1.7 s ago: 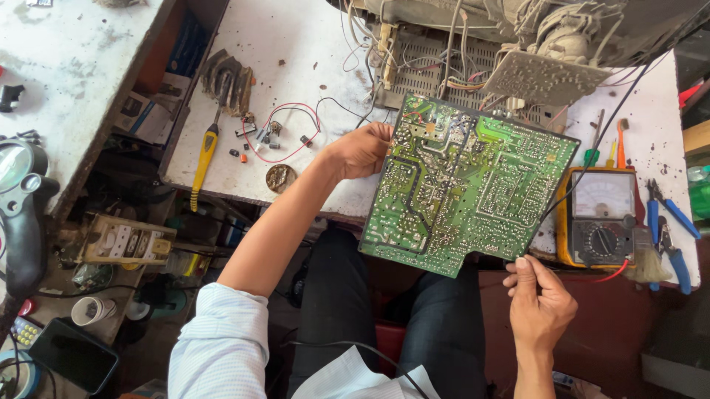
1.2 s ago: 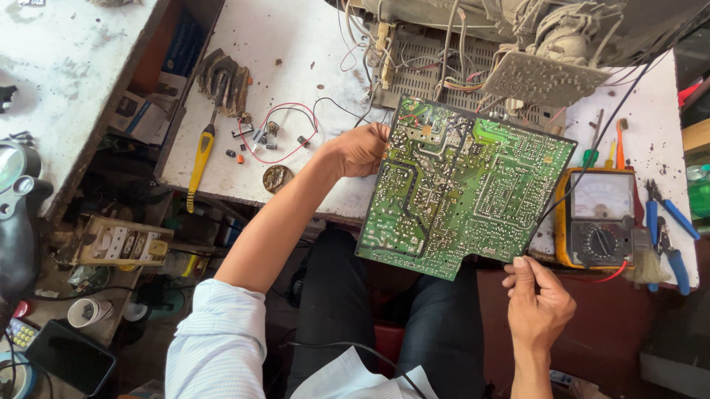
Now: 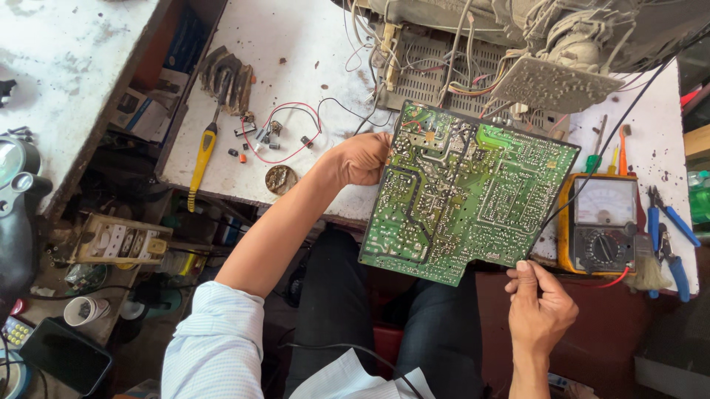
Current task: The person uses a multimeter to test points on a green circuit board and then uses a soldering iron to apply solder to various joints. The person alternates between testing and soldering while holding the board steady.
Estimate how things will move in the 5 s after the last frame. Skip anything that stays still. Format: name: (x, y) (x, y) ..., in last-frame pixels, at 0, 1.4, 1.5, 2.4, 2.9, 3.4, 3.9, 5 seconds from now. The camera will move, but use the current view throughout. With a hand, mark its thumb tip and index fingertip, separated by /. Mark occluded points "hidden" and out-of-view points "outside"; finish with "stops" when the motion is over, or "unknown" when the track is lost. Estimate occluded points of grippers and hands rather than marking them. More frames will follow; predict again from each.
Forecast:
yellow soldering iron: (205, 150) (205, 150) (205, 150) (228, 203) (371, 218) (341, 220) (453, 233) (481, 237)
left hand: (406, 163)/(417, 155) (397, 144)/(397, 142) (378, 137)/(382, 135) (237, 238)/(225, 240) (270, 221)/(247, 201) (289, 196)/(266, 176) (290, 190)/(268, 171) (284, 195)/(260, 174)
right hand: (522, 262)/(518, 259) (532, 266)/(525, 262) (538, 269)/(531, 264) (277, 275)/(260, 246) (372, 222)/(369, 209) (338, 223)/(333, 209) (475, 244)/(453, 222) (500, 240)/(487, 231)

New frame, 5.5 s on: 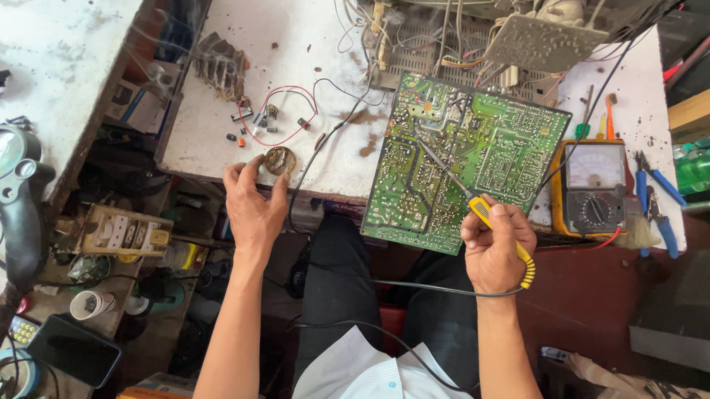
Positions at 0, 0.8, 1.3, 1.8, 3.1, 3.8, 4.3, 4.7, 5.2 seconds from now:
yellow soldering iron: (480, 209) (464, 209) (459, 212) (458, 212) (478, 213) (465, 221) (466, 219) (455, 221) (449, 223)
left hand: (284, 178)/(260, 157) (284, 179)/(260, 159) (283, 179)/(259, 157) (283, 178)/(259, 156) (283, 178)/(259, 157) (290, 174)/(273, 154) (384, 149)/(386, 125) (385, 146)/(388, 128) (384, 145)/(387, 133)
right hand: (500, 209)/(487, 202) (465, 217)/(470, 201) (458, 219)/(464, 203) (457, 219)/(464, 204) (494, 212)/(483, 205) (481, 221)/(470, 217) (482, 221)/(471, 216) (470, 224)/(460, 220) (460, 227)/(451, 224)

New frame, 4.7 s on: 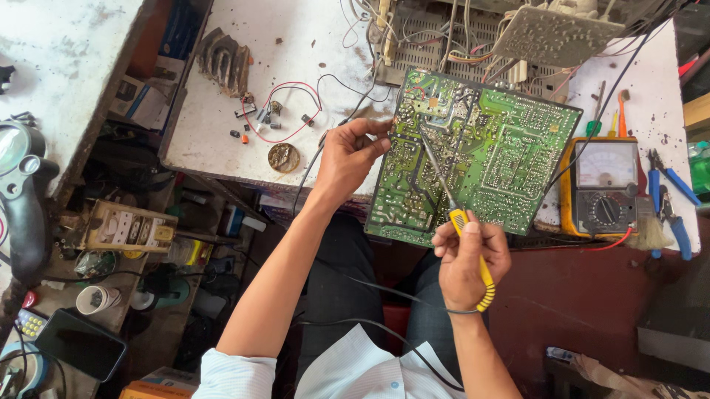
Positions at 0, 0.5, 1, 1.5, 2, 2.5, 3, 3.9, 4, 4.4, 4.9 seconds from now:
yellow soldering iron: (459, 221) (453, 222) (461, 219) (463, 219) (600, 279) (574, 267) (572, 265) (482, 215) (473, 209) (469, 208) (462, 210)
right hand: (475, 224)/(465, 220) (465, 227)/(455, 223) (477, 223)/(468, 216) (479, 224)/(468, 218) (615, 283)/(609, 278) (569, 257)/(578, 251) (568, 254)/(576, 248) (501, 217)/(490, 214) (492, 211)/(481, 207) (486, 208)/(477, 204) (476, 213)/(470, 206)

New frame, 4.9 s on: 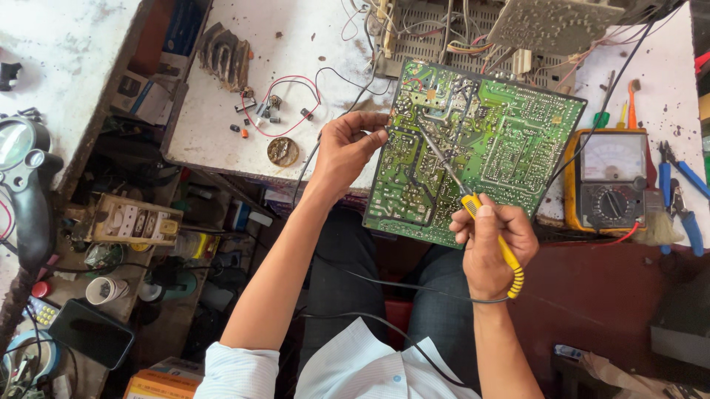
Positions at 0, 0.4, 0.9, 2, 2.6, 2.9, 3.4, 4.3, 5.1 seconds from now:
yellow soldering iron: (472, 206) (470, 207) (471, 207) (456, 212) (460, 210) (464, 211) (417, 225) (200, 118) (217, 120)
green circuit board: (470, 153) (471, 152) (470, 152) (468, 149) (471, 150) (472, 151) (459, 142) stops
black power cord with plug: (362, 314) (362, 314) (362, 314) (362, 314) (362, 314) (362, 314) (362, 314) (362, 314) (398, 321)
left hand: (388, 134)/(389, 121) (388, 134)/(390, 122) (388, 134)/(390, 121) (386, 134)/(388, 120) (388, 134)/(390, 120) (389, 135)/(390, 121) (363, 168)/(355, 180) (227, 136)/(199, 131) (337, 282)/(345, 278)
right hand: (486, 209)/(479, 202) (486, 209)/(479, 204) (485, 209)/(478, 204) (465, 218)/(462, 208) (470, 215)/(466, 207) (476, 216)/(471, 210) (414, 233)/(429, 215) (441, 320)/(437, 310) (467, 364)/(467, 362)

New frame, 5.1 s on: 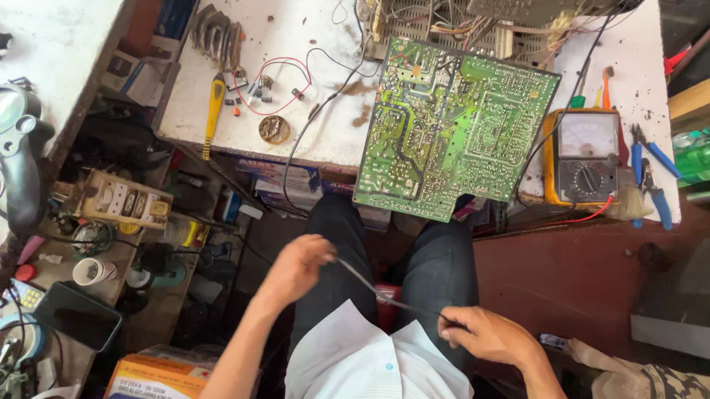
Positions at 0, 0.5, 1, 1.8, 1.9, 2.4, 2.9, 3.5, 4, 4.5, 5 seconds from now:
red multimeter probe: hidden hidden hidden hidden hidden (497, 233) (501, 359) (453, 170) (446, 132) (454, 133) (447, 129)
black power cord with plug: (383, 297) (257, 242) (144, 192) (124, 193) (112, 191) (119, 195) stops
left hand: (323, 258)/(331, 253) (301, 282)/(313, 267) (159, 191)/(154, 185) (121, 196)/(134, 190) (123, 197)/(122, 196) (258, 208)/(256, 213) (342, 239)/(328, 258) (353, 246)/(335, 263) stops
right hand: (448, 336)/(449, 335) (300, 301)/(296, 287) (372, 262)/(373, 254) (452, 269)/(455, 264) (497, 253)/(499, 250) (484, 229)/(486, 233) (494, 343)/(491, 352) (469, 188)/(474, 178) (451, 143)/(454, 130) (458, 150)/(462, 135) (453, 146)/(457, 132)

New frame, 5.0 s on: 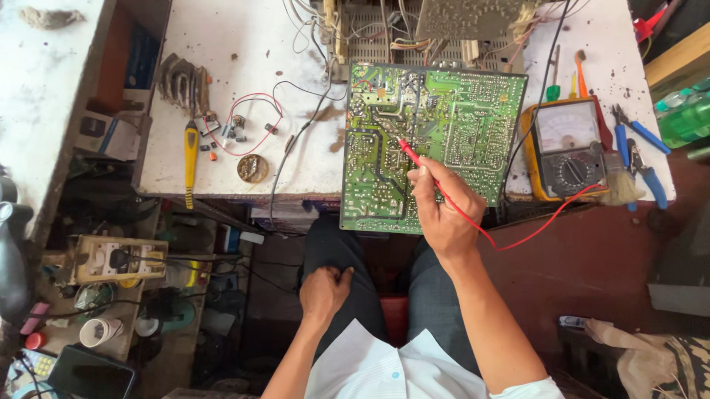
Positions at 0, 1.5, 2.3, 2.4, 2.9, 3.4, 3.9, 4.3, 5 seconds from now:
yellow soldering iron: (191, 146) (191, 146) (191, 146) (191, 146) (191, 146) (191, 146) (191, 146) (191, 146) (167, 168)
black power cord with plug: (121, 260) (121, 260) (116, 261) (114, 260) (112, 269) (280, 287) (486, 318) (339, 329) (339, 329)
left hand: (351, 270)/(339, 291) (188, 256)/(191, 264) (109, 253)/(127, 254) (99, 256)/(119, 251) (95, 268)/(114, 258) (266, 278)/(274, 282) (479, 349)/(478, 319) (357, 272)/(355, 270) (176, 198)/(166, 197)
right hand: (422, 172)/(423, 158) (499, 258)/(504, 260) (502, 294)/(512, 288) (505, 298)/(517, 291) (505, 301)/(518, 293) (488, 297)/(496, 282) (443, 350)/(429, 335) (489, 336)/(492, 346) (428, 278)/(432, 275)

